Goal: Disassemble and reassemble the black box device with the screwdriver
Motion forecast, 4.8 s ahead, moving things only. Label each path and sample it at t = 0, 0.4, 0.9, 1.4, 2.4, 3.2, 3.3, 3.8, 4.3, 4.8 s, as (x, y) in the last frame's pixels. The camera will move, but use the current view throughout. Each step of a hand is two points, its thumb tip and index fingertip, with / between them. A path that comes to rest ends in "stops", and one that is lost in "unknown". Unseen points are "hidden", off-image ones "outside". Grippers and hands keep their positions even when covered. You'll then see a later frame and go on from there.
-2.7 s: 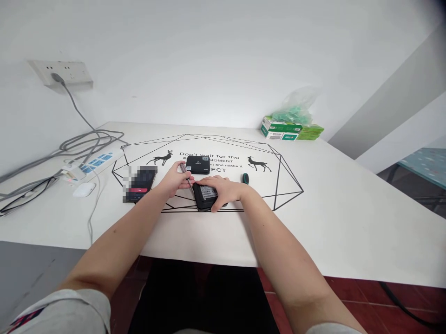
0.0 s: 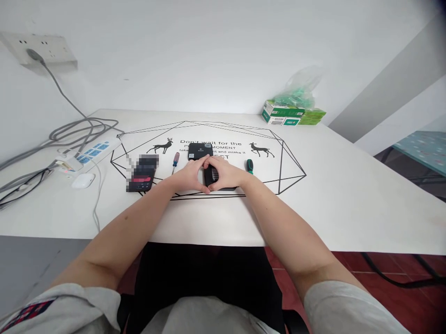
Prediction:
black cover with metal plate: (213, 174) (218, 163) (218, 175) (221, 203) (218, 200) stops
green circuit board: hidden (210, 175) (210, 175) (210, 175) (215, 179) (219, 166) (221, 168) (247, 167) (244, 171) (246, 180)
black box shell: (217, 182) (221, 181) (213, 176) (216, 174) (216, 178) (215, 177) (215, 177) (214, 172) (211, 173) (212, 178)
left hand: (211, 194)/(209, 156) (211, 192)/(212, 160) (209, 186)/(208, 169) (207, 177)/(206, 167) (207, 181)/(203, 170) (202, 163)/(210, 161) (203, 165)/(211, 162) (208, 183)/(203, 175) (207, 181)/(203, 170) (209, 209)/(207, 193)
right hand: (209, 190)/(206, 171) (213, 173)/(207, 153) (220, 162)/(209, 158) (232, 222)/(231, 202) (206, 174)/(204, 174) (229, 151)/(231, 157) (224, 156)/(227, 158) (248, 155)/(245, 153) (248, 159)/(242, 155) (244, 161)/(244, 163)

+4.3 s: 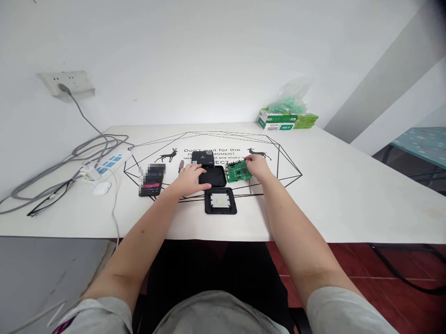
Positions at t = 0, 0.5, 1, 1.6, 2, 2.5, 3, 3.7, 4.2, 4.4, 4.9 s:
green and black handled screwdriver: hidden hidden (253, 161) (215, 170) (214, 170) (212, 175) (214, 176) (215, 173) stops
green circuit board: (238, 172) (239, 178) (248, 180) stops
left hand: (210, 185)/(207, 175) (213, 210)/(211, 196) (212, 209)/(208, 197) (211, 209)/(209, 197) (211, 209)/(210, 197) (211, 209)/(209, 197) (211, 209)/(209, 197) (212, 210)/(209, 197) (212, 209)/(210, 197) (212, 209)/(209, 197) (212, 209)/(210, 192)
right hand: (247, 163)/(242, 161) (244, 165)/(244, 168) (247, 162)/(251, 157) (210, 166)/(209, 153) (209, 169)/(207, 156) (205, 169)/(203, 163) (211, 166)/(205, 163) (218, 158)/(210, 159) (220, 157)/(213, 160) (217, 163)/(216, 162) (217, 162)/(210, 158)

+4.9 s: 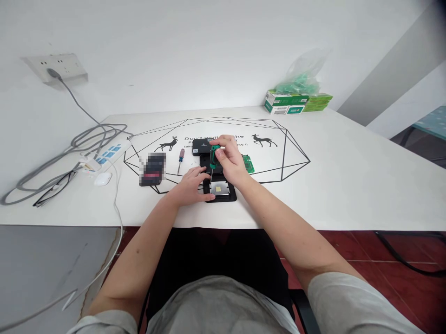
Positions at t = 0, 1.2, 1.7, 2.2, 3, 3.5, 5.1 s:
left hand: (213, 198)/(211, 181) (214, 196)/(209, 173) (214, 196)/(209, 173) (214, 196)/(210, 173) (214, 195)/(210, 173) (207, 178)/(208, 181) unknown
right hand: (217, 149)/(210, 144) (224, 146)/(217, 145) (220, 148)/(217, 142) (216, 150)/(218, 143) (216, 150)/(214, 142) (216, 149)/(222, 137) (205, 165)/(209, 151)

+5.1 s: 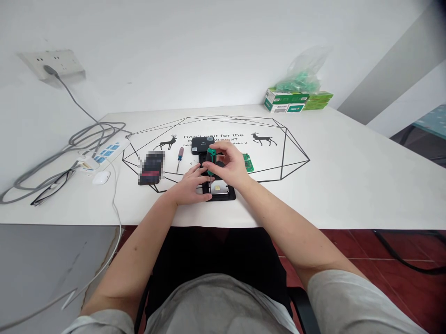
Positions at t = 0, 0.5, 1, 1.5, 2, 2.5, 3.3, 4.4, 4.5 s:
right hand: (204, 164)/(207, 149) (204, 165)/(210, 152) (203, 165)/(210, 152) (202, 166)/(211, 153) (202, 166)/(211, 153) (199, 167)/(210, 153) (209, 166)/(208, 158) (210, 159)/(207, 155) (211, 158)/(204, 155)

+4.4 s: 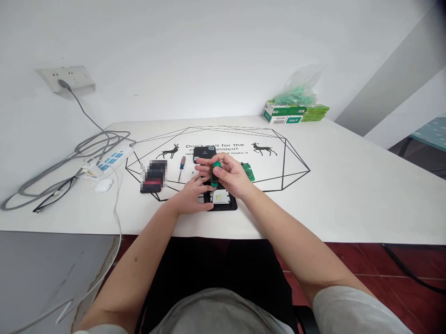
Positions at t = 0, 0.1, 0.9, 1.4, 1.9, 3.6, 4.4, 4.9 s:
green and black handled screwdriver: (215, 174) (213, 176) (215, 174) (211, 174) (215, 174) (213, 171) (234, 156) (239, 165)
left hand: (212, 207)/(216, 191) (212, 207)/(216, 191) (212, 207)/(217, 191) (212, 208)/(217, 191) (212, 208)/(217, 191) (211, 204)/(216, 190) (192, 173)/(194, 168) (213, 204)/(212, 190)
right hand: (213, 169)/(210, 165) (213, 168)/(207, 165) (209, 171)/(214, 164) (215, 162)/(206, 163) (210, 170)/(214, 162) (205, 174)/(214, 159) (230, 149)/(242, 142) (233, 163)/(243, 153)

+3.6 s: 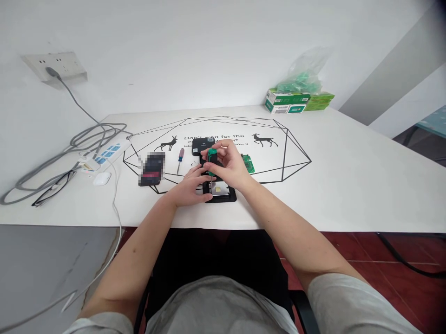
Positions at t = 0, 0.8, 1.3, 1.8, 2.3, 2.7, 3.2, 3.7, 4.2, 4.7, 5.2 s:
green and black handled screwdriver: (212, 162) (234, 146) (239, 157) (236, 159) (237, 159) (237, 157) (231, 162) (235, 161) stops
left hand: (210, 196)/(216, 182) (190, 165)/(193, 160) (212, 196)/(211, 182) stops
right hand: (204, 166)/(213, 150) (229, 139)/(242, 132) (233, 154)/(243, 144) (229, 158)/(239, 147) (228, 158)/(238, 147) (228, 157)/(238, 147) (229, 160)/(228, 148) (241, 150)/(234, 150) (237, 155)/(238, 148) (246, 149)/(235, 149) (232, 156)/(240, 149)

